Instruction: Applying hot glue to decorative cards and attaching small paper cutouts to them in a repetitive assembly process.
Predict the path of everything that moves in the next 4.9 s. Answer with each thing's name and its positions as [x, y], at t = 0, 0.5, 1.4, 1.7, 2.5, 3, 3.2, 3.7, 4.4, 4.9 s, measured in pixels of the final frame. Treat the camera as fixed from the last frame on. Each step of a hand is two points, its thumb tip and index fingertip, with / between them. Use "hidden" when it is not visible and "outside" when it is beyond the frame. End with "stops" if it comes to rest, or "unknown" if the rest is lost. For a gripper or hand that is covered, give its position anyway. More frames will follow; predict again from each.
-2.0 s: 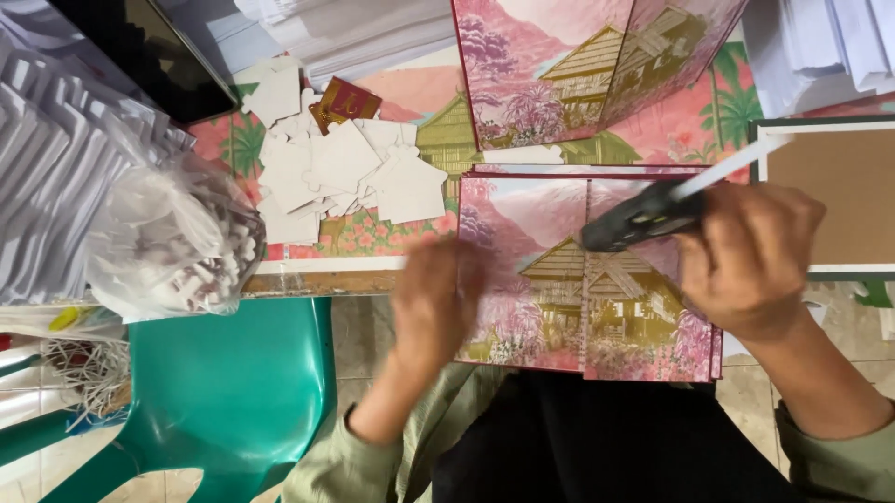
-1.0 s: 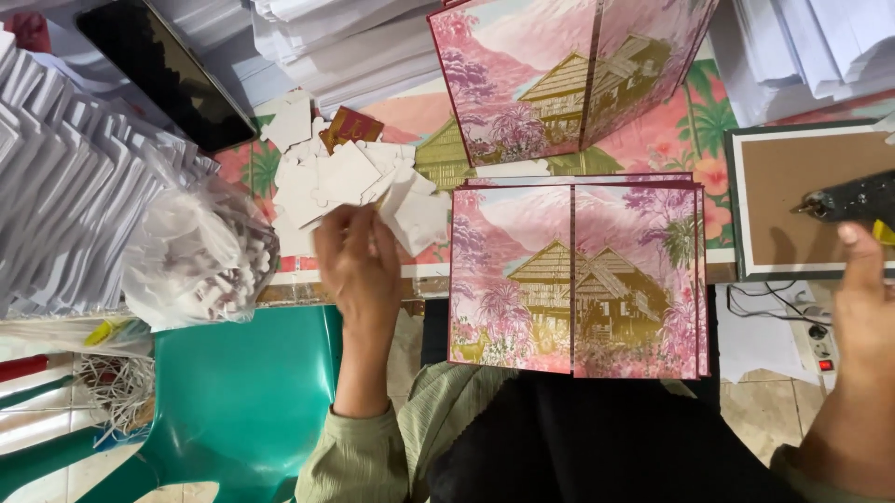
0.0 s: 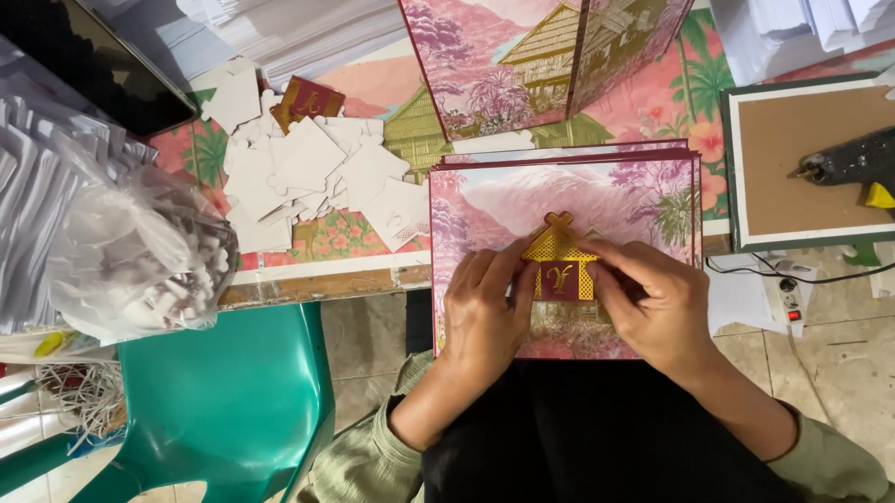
black hot glue gun: [856, 161] [856, 161] [894, 162] [876, 161] [581, 245] [604, 195] [698, 155] [838, 152] [848, 149] [848, 149]
pink folded landscape card: [552, 59] [552, 59] [551, 71] [548, 257] [568, 266] stops
gold house-shaped paper cutout: [559, 261] [568, 263] [583, 284] hidden hidden hidden hidden hidden hidden hidden
gold house-shaped paper cutout: [397, 212] [397, 212] [397, 212] [397, 212] [397, 212] [397, 212] [406, 214] [369, 205] [569, 265] [567, 268]
left hand: [533, 261]/[527, 243] [532, 259]/[529, 247] [386, 181]/[358, 175] [429, 257]/[418, 231] [555, 359]/[578, 344] [493, 337]/[498, 342] [429, 246]/[397, 211] [359, 218]/[352, 207] [527, 279]/[532, 244] [536, 277]/[535, 250]
right hand: [591, 265]/[581, 245] [584, 265]/[570, 250] [859, 155]/outside [825, 191]/outside [607, 248]/[628, 212] [641, 200]/[665, 170] [714, 177]/[756, 143] [836, 176]/[855, 238] [596, 269]/[591, 241] [589, 265]/[575, 248]

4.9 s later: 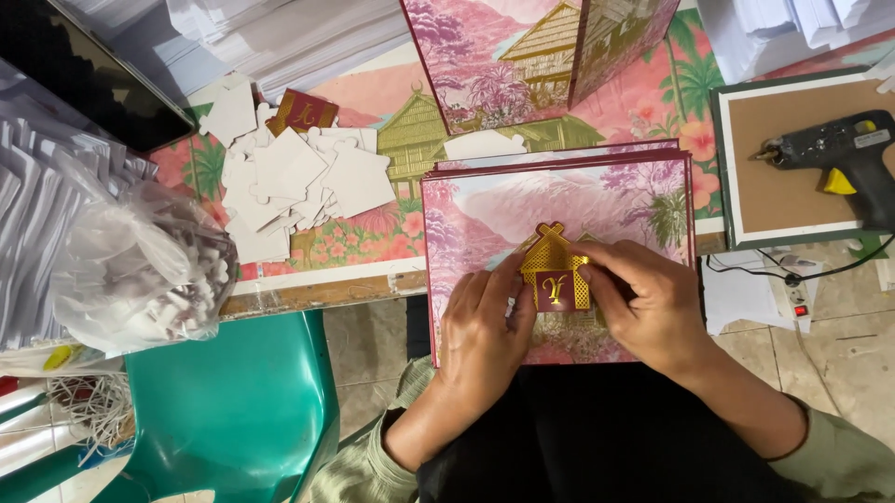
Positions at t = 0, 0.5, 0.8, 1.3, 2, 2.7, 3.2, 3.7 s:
black hot glue gun: [834, 145] [834, 145] [834, 145] [834, 145] [826, 127] [580, 203] [718, 131] [849, 156]
pink folded landscape card: [550, 59] [550, 59] [553, 36] [560, 264] [551, 270] stops
left hand: [524, 281]/[522, 254] [457, 128]/[409, 71] [458, 102]/[390, 49] [443, 282]/[398, 229] [550, 369]/[570, 347] [537, 363]/[562, 344] [395, 229]/[401, 219] [370, 222]/[347, 197]
right hand: [577, 268]/[562, 251] [660, 73]/[668, 40] [644, 30]/outside [797, 204]/[829, 165] [805, 173]/[860, 153] [636, 195]/[628, 181] [725, 174]/[796, 123] [857, 195]/[858, 208]

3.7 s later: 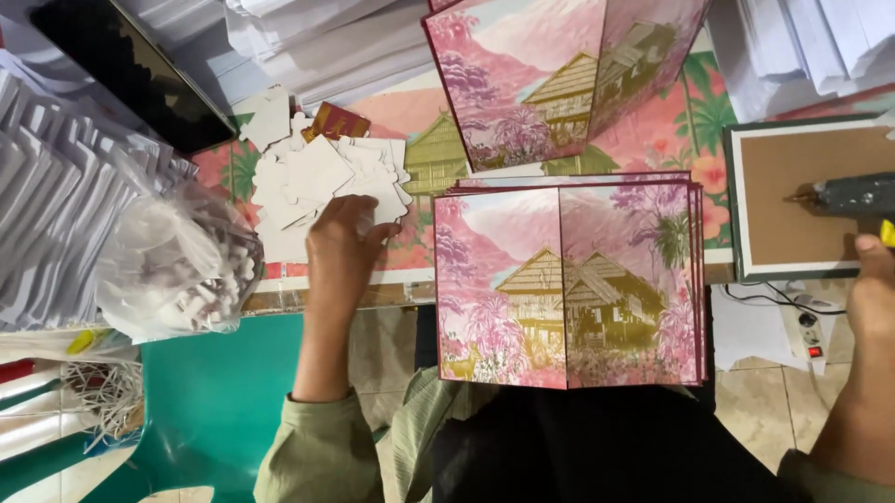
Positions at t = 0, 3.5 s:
pink folded landscape card: [573, 81] [572, 302]
left hand: [392, 229]/[373, 204] [586, 412]/[607, 377]
right hand: [868, 235]/[870, 248] [840, 232]/[885, 223]

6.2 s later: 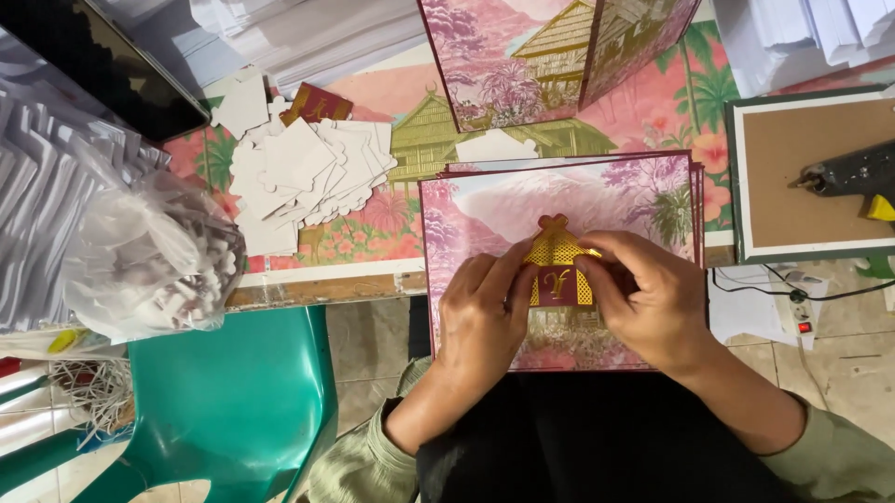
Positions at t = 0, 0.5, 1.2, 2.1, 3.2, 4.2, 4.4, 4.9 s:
black hot glue gun: [861, 172] [861, 172] [873, 173] [574, 248] hidden hidden [849, 169] [849, 169]
pink folded landscape card: [566, 59] [566, 59] [550, 173] [558, 273] stops
gold house-shaped paper cutout: hidden hidden hidden hidden [337, 194] [314, 226] [485, 263] [556, 265]
left hand: [533, 262]/[527, 246] [499, 144]/[451, 130] [359, 191]/[336, 165] [543, 366]/[569, 351] [312, 222]/[350, 211] [319, 240]/[318, 225] [447, 280]/[436, 253] [525, 264]/[520, 248]
right hand: [579, 257]/[570, 239] [616, 243]/[620, 219] [851, 202]/outside [612, 242]/[616, 209] unknown

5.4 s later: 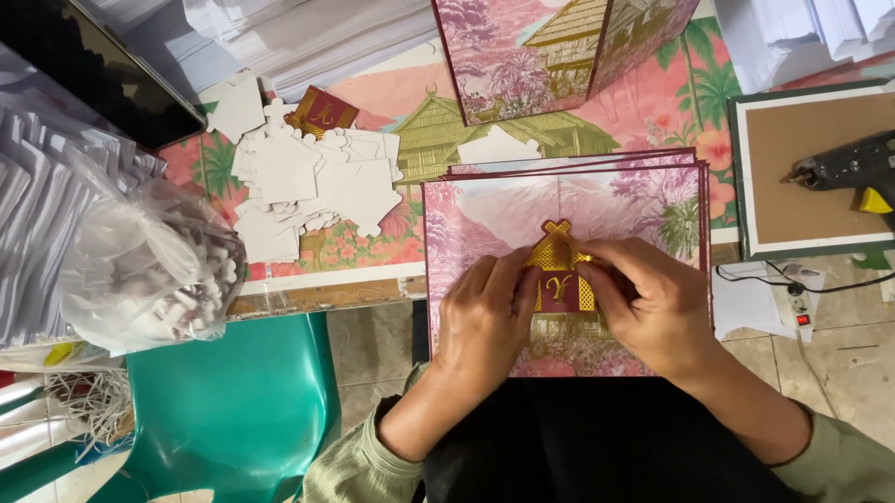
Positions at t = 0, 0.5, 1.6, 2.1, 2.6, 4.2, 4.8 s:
black hot glue gun: [853, 165] [853, 165] [853, 165] [853, 165] [789, 210] [842, 176] [865, 169]
pink folded landscape card: [573, 53] [591, 18] [593, 301] [571, 295] stops
gold house-shaped paper cutout: hidden hidden hidden [287, 169] [331, 206] [351, 246] [581, 291]
left hand: [535, 268]/[528, 252] [481, 89]/[425, 25] [392, 195]/[347, 161] [323, 209]/[332, 200] [570, 390]/[587, 372] [317, 254]/[344, 214] [555, 297]/[554, 256]
right hand: [593, 260]/[574, 238] [677, 27]/outside [728, 230]/[734, 197] [821, 206]/outside [741, 258]/[805, 212] [812, 224]/[827, 169] [620, 296]/[623, 252]

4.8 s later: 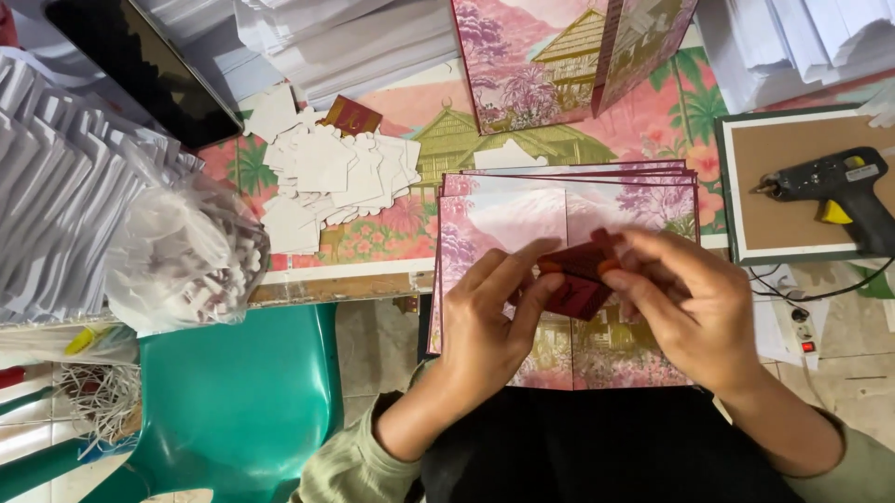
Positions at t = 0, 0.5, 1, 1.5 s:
left hand: [552, 278]/[551, 241] [551, 282]/[540, 253] [550, 285]/[540, 257] [487, 288]/[439, 230]
right hand: [612, 282]/[615, 242] [596, 258]/[580, 248] [590, 261]/[572, 259] [673, 284]/[697, 242]

